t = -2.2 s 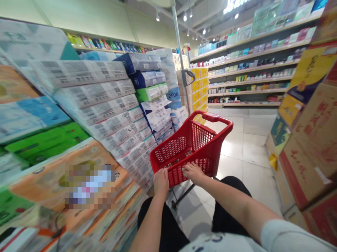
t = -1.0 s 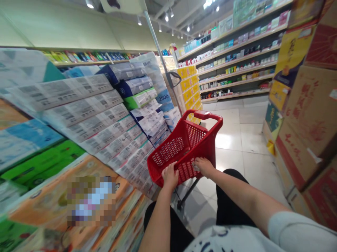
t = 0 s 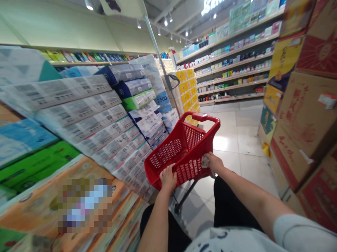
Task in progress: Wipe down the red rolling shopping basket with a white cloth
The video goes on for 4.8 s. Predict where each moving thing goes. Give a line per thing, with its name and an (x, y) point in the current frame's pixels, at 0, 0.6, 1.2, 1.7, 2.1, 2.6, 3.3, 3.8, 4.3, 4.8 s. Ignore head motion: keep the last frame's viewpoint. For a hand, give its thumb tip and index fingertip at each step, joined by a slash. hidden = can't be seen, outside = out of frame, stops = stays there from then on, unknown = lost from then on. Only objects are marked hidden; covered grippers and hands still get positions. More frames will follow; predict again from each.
white cloth: (205, 161) (202, 147) (189, 153) (180, 164) (181, 163) (189, 158) (188, 158) (186, 162) (180, 171) (175, 176)
left hand: (174, 173)/(174, 165) (173, 173)/(174, 164) (173, 175)/(173, 165) (173, 177)/(172, 166) (172, 178)/(172, 166) (174, 179)/(172, 167) (175, 179)/(173, 166) (175, 177)/(174, 165) (169, 171)/(170, 170) (163, 175)/(165, 178)
right hand: (206, 159)/(203, 154) (204, 149)/(200, 144) (191, 157)/(186, 154) (181, 165)/(178, 162) (181, 164)/(179, 161) (189, 157)/(189, 154) (189, 158)/(187, 155) (186, 162)/(183, 159) (182, 174)/(179, 171) (178, 179)/(175, 178)

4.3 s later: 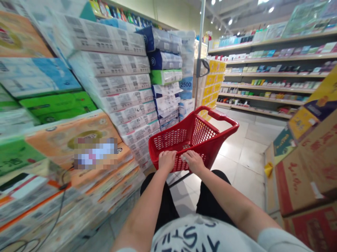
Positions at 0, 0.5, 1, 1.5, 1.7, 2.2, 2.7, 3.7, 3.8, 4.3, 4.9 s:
red rolling shopping basket: (190, 141) (191, 141) (193, 143) (194, 142) (194, 143) (195, 142) (196, 142) (199, 142) (199, 142) (198, 143) (193, 143)
white cloth: (184, 157) (178, 159) (176, 164) (175, 162) (176, 167) (176, 163) (189, 165) (198, 164) (194, 160) (184, 165) (179, 167)
left hand: (175, 153)/(175, 153) (168, 155)/(168, 158) (170, 156)/(171, 160) (172, 156)/(172, 160) (172, 156)/(172, 160) (172, 156)/(172, 160) (173, 155)/(173, 159) (175, 155)/(175, 160) (175, 155)/(175, 160) (175, 156)/(176, 160) (172, 156)/(173, 160)
right hand: (186, 160)/(183, 157) (180, 164)/(177, 161) (177, 165)/(174, 164) (177, 166)/(175, 164) (178, 167)/(175, 166) (179, 166)/(178, 163) (189, 164)/(186, 162) (198, 163)/(196, 159) (197, 161)/(194, 157) (186, 165)/(183, 161) (181, 168)/(176, 164)

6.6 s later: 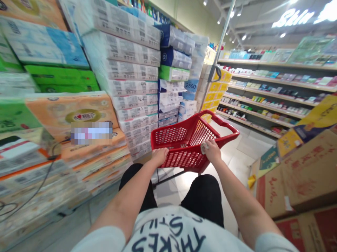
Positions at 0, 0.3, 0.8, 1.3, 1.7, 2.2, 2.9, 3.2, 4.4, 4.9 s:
red rolling shopping basket: (190, 142) (190, 142) (190, 141) (191, 141) (196, 142) (213, 145) (212, 137) (211, 137) (202, 142) (204, 143)
white cloth: (204, 148) (190, 150) (186, 151) (202, 144) (205, 145) (238, 148) (207, 135) (192, 128) (176, 134) (183, 133)
left hand: (167, 150)/(167, 154) (168, 150)/(167, 154) (167, 150)/(167, 154) (166, 145)/(167, 148) (172, 146)/(175, 142) (186, 146)/(192, 139) (193, 150)/(194, 141) (193, 149)/(195, 143) (172, 133)/(171, 121) (172, 136)/(179, 130)
right hand: (207, 146)/(205, 141) (194, 149)/(191, 144) (188, 149)/(187, 148) (202, 142)/(202, 144) (205, 144)/(206, 146) (238, 146)/(238, 146) (209, 136)/(208, 137) (192, 127)/(191, 126) (177, 139)/(171, 132) (182, 138)/(178, 131)

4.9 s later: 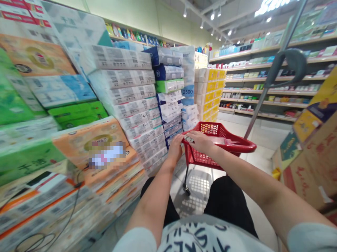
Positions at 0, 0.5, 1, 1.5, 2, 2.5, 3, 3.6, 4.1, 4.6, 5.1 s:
red rolling shopping basket: (212, 145) (211, 145) (207, 146) (202, 145) (200, 143) (200, 142) stops
white cloth: (189, 139) (188, 138) (189, 142) (189, 145) (185, 137) (198, 134) (195, 134) (192, 135) (193, 136) (192, 137) (191, 139)
left hand: (180, 144)/(185, 137) (178, 145)/(183, 137) (172, 142)/(179, 139) (182, 135)/(180, 140) (177, 133)/(175, 138) (179, 133)/(176, 138) (181, 133)/(179, 139) stops
right hand: (189, 144)/(184, 138) (188, 150)/(181, 147) (192, 149)/(185, 142) (188, 145)/(187, 141) (183, 145)/(182, 144) (198, 135)/(197, 133) unknown

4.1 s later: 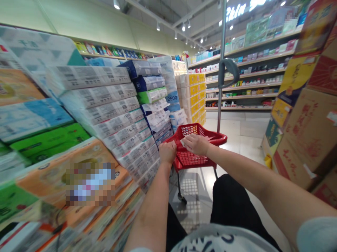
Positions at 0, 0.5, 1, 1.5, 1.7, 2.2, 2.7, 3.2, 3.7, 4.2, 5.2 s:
white cloth: (183, 142) (182, 143) (182, 145) (182, 144) (184, 144) (190, 142) (188, 143) (190, 143) (191, 145) (191, 145) (183, 149)
right hand: (185, 146)/(182, 143) (186, 149)/(180, 145) (185, 154)/(180, 150) (185, 151)/(181, 147) (185, 148)/(181, 145) (195, 149)/(189, 144) (195, 152)/(188, 149) (195, 152)/(188, 147) (196, 154)/(187, 149) (193, 149)/(187, 142) (186, 156)/(179, 151)

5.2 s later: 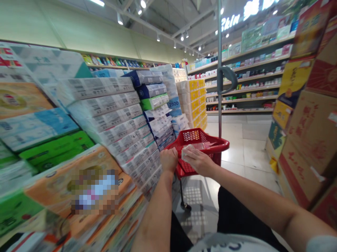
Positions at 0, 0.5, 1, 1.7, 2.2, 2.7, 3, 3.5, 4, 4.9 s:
red rolling shopping basket: (196, 153) (196, 152) (196, 152) (196, 152) (201, 150) (199, 152) (193, 156) (186, 159) (188, 159) (188, 156)
white cloth: (187, 153) (195, 148) (194, 151) (194, 149) (198, 145) (195, 150) (183, 156) (175, 161) (180, 158) (180, 157)
left hand: (175, 149)/(175, 154) (174, 149)/(174, 154) (174, 149)/(174, 154) (174, 149)/(173, 155) (182, 148)/(181, 152) (175, 149)/(175, 154) (166, 153)/(167, 159) (159, 157)/(159, 163) (161, 156)/(161, 161) (163, 155)/(163, 161)
right hand: (190, 160)/(183, 156) (195, 154)/(189, 147) (195, 157)/(188, 150) (193, 153)/(189, 146) (199, 147)/(195, 141) (196, 155)/(191, 146) (187, 162)/(181, 155) (179, 166)/(173, 159) (182, 164)/(176, 156) (183, 163)/(178, 154)

